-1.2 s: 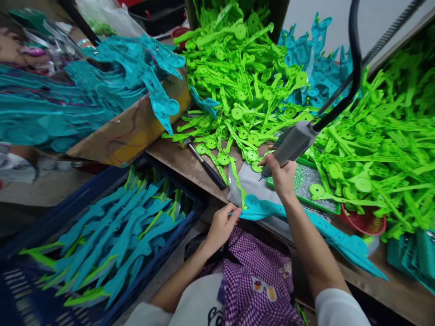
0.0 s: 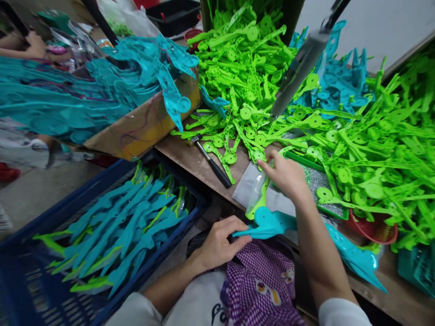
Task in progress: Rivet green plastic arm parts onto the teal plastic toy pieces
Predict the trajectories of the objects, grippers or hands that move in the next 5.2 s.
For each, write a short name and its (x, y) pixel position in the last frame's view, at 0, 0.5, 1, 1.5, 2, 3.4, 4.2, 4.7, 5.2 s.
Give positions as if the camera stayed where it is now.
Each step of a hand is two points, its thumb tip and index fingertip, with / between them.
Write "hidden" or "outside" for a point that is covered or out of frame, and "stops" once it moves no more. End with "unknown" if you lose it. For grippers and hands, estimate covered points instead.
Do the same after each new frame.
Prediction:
teal toy bow with green arms: (322, 231) (311, 218) (317, 218) (311, 223) (307, 222) (323, 240) (339, 251) (329, 236) (328, 228)
left hand: (249, 238)/(249, 232) (246, 226)/(244, 224) (239, 228)/(256, 215) (252, 233)/(269, 231) (254, 236)/(266, 233) (263, 260)/(273, 249) (275, 273)/(288, 256) (254, 240)/(266, 214) (261, 191)/(260, 193)
right hand: (258, 161)/(267, 162) (257, 229)/(258, 195) (278, 226)/(273, 204) (276, 229)/(269, 211) (275, 231)/(271, 212) (281, 243)/(271, 225) (288, 249)/(276, 229) (279, 233)/(270, 214) (280, 227)/(271, 208)

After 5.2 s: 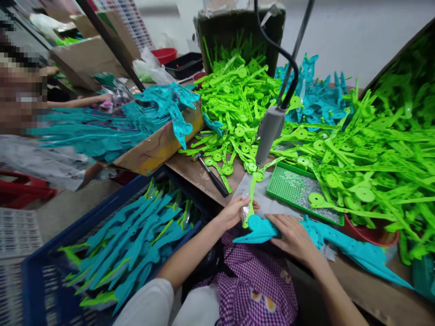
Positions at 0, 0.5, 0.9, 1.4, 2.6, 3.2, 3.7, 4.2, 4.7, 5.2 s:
teal toy bow with green arms: (317, 233) (312, 229) (313, 229) (305, 228) (298, 230) (296, 228) (306, 228) (303, 231) (303, 228) (305, 226)
gray electric screwdriver: (270, 134) (270, 134) (270, 134) (270, 134) (270, 134) (270, 134) (270, 134) (270, 134) (298, 130) (317, 147)
left hand: (253, 199)/(253, 200) (251, 203)/(246, 196) (246, 203)/(243, 194) (243, 197)/(243, 194) (243, 192)/(242, 192) (239, 191)/(237, 189) (244, 207)/(242, 206) (246, 209)/(245, 207) (246, 211)/(249, 206) (247, 207)/(248, 205)
right hand: (274, 235)/(264, 216) (271, 226)/(267, 207) (262, 206)/(263, 189) (257, 224)/(262, 205) (247, 212)/(252, 215) (245, 207)/(256, 210) (256, 204)/(261, 203) (285, 176)/(291, 163) (285, 132)/(287, 131) (307, 146)/(302, 150)

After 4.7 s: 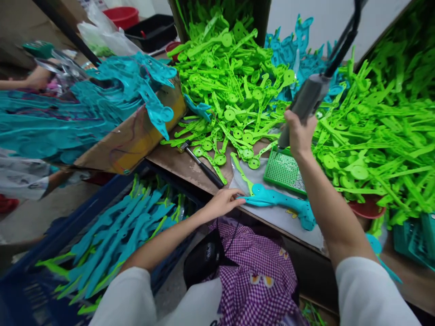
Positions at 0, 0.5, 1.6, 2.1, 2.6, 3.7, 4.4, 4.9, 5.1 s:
teal toy bow with green arms: (306, 213) (306, 209) (306, 208) (307, 208) (309, 214) (297, 207) stops
gray electric screwdriver: (303, 107) (323, 127) (318, 125) (342, 124) (278, 174) (310, 126) (310, 123) (336, 120) (334, 139)
left hand: (245, 202)/(248, 196) (245, 197)/(246, 194) (243, 195)/(243, 194) (242, 191)/(237, 196) (243, 192)/(236, 194) (232, 188)/(231, 191) (233, 187)/(230, 192) (233, 187)/(234, 189) (233, 187)/(236, 189)
right hand: (286, 110)/(286, 110) (311, 126)/(303, 131) (311, 123)/(300, 128) (337, 124)/(321, 125) (269, 185)/(253, 175) (303, 124)/(294, 128) (303, 122)/(295, 127) (335, 120)/(319, 118) (336, 148)/(306, 140)

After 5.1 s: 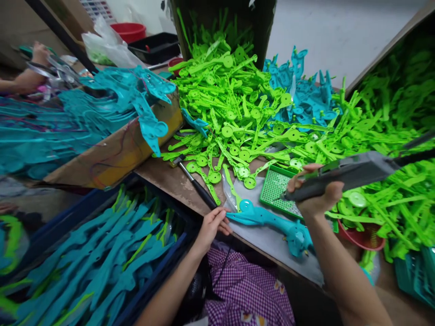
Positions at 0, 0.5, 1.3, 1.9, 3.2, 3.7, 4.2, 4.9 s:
teal toy bow with green arms: (296, 237) (292, 236) (290, 241) (296, 235) (277, 231) (269, 223) (258, 213) (258, 213)
gray electric screwdriver: (338, 176) (322, 196) (331, 186) (302, 191) (342, 174) (402, 183) (359, 164) (269, 117)
left hand: (227, 210)/(230, 211) (229, 211)/(232, 213) (229, 209)/(228, 213) (229, 209)/(227, 213) (215, 208)/(211, 211) (215, 202)/(207, 192) (343, 222)/(327, 186) (299, 175)/(285, 150)
right hand: (341, 186)/(306, 169) (319, 210)/(289, 196) (327, 204)/(293, 191) (290, 208)/(275, 197) (324, 179)/(312, 172) (368, 187)/(351, 181) (344, 172)/(330, 169) (375, 253)/(375, 245)

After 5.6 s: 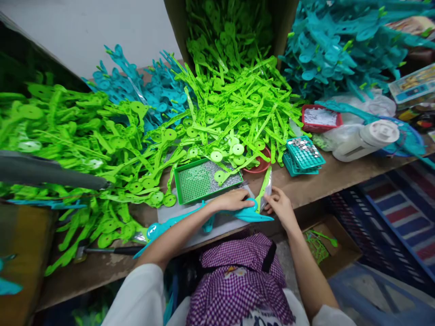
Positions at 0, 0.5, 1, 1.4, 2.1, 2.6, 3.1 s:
teal toy bow with green arms: (206, 212) (205, 225) (200, 238) (197, 242) (199, 240) (203, 229) (208, 227)
left hand: (256, 204)/(250, 203) (258, 220)/(253, 219) (254, 242)/(247, 232) (252, 252)/(250, 242) (253, 249)/(249, 236) (253, 224)/(254, 219) (256, 223)/(253, 218)
right hand: (265, 195)/(268, 189) (266, 205)/(268, 200) (272, 231)/(277, 208) (255, 249)/(238, 244) (267, 253)/(250, 230) (266, 197)/(268, 196) (265, 198)/(268, 202)

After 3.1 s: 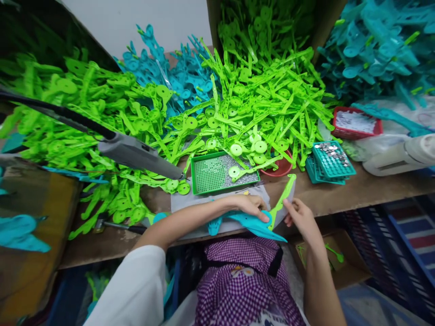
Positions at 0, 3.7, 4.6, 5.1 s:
teal toy bow with green arms: (217, 220) (225, 210) (218, 207) (216, 208)
gray electric screwdriver: (140, 156) (188, 135) (270, 164) (279, 169)
left hand: (271, 225)/(266, 219) (263, 207)/(264, 196) (266, 197)/(263, 190) (264, 197)/(265, 196)
right hand: (283, 201)/(284, 206) (181, 137)/(187, 139) (250, 168)/(252, 164) (259, 173)/(259, 167)

